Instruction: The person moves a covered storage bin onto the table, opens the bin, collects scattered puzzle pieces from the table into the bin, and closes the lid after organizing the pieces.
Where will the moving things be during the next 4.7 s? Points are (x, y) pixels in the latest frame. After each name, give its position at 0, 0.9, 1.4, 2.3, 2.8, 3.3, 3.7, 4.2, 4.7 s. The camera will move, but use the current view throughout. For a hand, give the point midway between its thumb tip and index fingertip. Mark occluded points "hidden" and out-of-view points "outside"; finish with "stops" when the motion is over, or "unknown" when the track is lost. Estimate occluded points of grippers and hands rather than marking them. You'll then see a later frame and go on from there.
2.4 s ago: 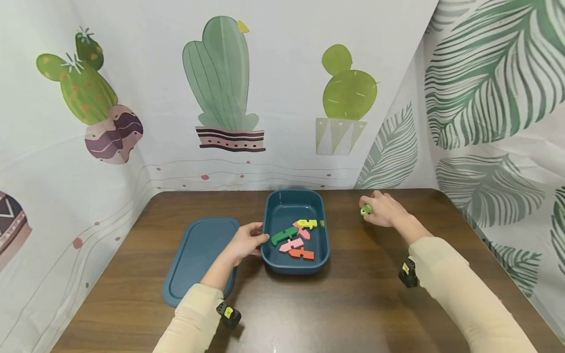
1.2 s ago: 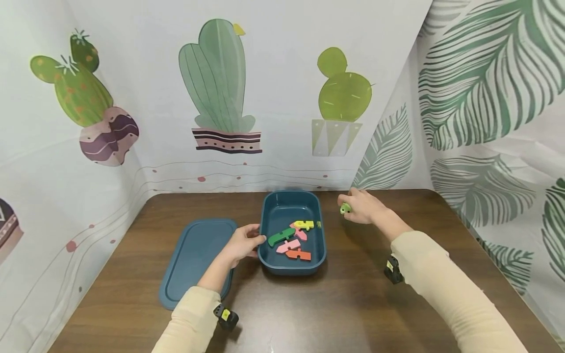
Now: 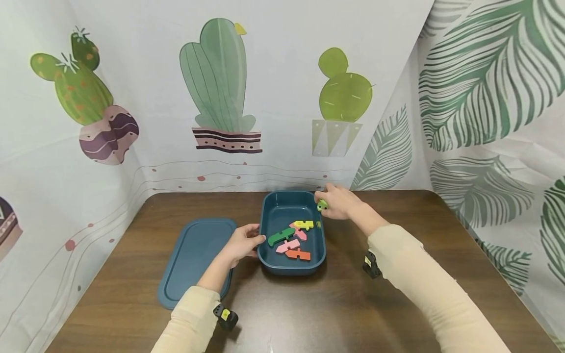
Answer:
light green puzzle piece: (322, 206) (304, 208) (295, 209) (286, 214) (283, 215) (282, 218) (283, 219) stops
right hand: (321, 208) (304, 210) (294, 212) (284, 218) (281, 219) stops

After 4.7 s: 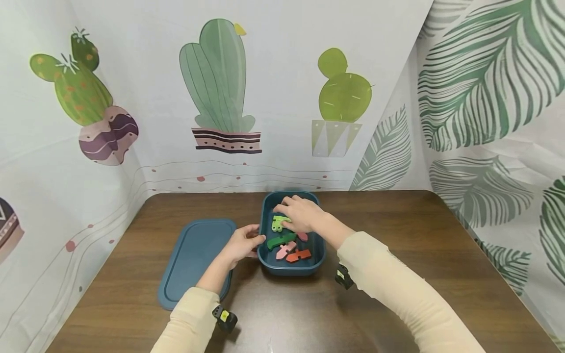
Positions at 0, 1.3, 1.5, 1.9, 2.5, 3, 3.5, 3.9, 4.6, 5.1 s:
left hand: (266, 233) (252, 229) (247, 230) (239, 233) (220, 235) (205, 238) (192, 240) (183, 243) (173, 252) (171, 257)
right hand: (279, 218) (272, 222) (270, 224) (263, 227) (250, 231) (241, 235) (233, 238) (228, 245) (224, 249) (225, 257)

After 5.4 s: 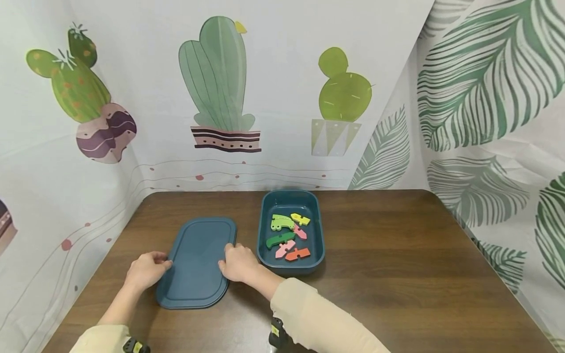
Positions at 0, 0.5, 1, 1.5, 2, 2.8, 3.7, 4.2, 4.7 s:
teal bin lid: (197, 261) (198, 260) (199, 260) (198, 258) (195, 251) (194, 245) (195, 241) (203, 237) (218, 230)
left hand: (168, 260) (170, 261) (169, 263) (167, 261) (163, 257) (161, 253) (162, 246) (170, 240) (183, 234)
right hand: (225, 258) (222, 262) (221, 260) (221, 257) (221, 247) (226, 234) (231, 231) (239, 226) (251, 221)

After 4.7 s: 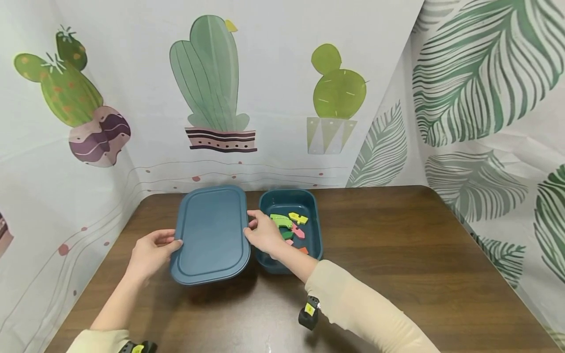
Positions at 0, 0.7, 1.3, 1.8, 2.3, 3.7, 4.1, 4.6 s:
teal bin lid: (212, 232) (230, 227) (247, 225) (260, 224) (273, 223) (288, 223) stops
left hand: (180, 236) (199, 231) (216, 228) (230, 225) (244, 226) (260, 225) stops
right hand: (248, 222) (264, 217) (279, 217) (292, 217) (305, 216) (321, 218) stops

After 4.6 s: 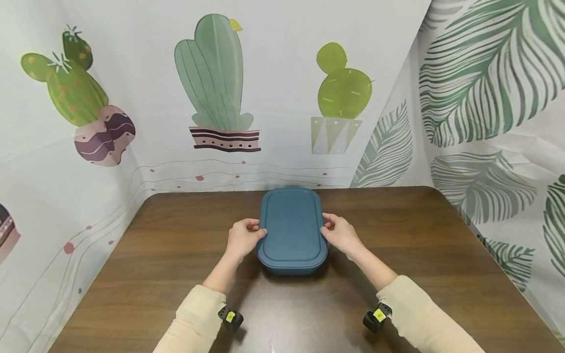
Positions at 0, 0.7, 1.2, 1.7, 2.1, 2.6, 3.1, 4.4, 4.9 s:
left hand: (264, 227) (264, 228) (264, 227) (267, 231) (268, 238) (269, 243) (269, 243) (268, 218) (270, 215)
right hand: (325, 222) (325, 222) (325, 222) (321, 228) (320, 234) (319, 240) (319, 240) (318, 211) (316, 208)

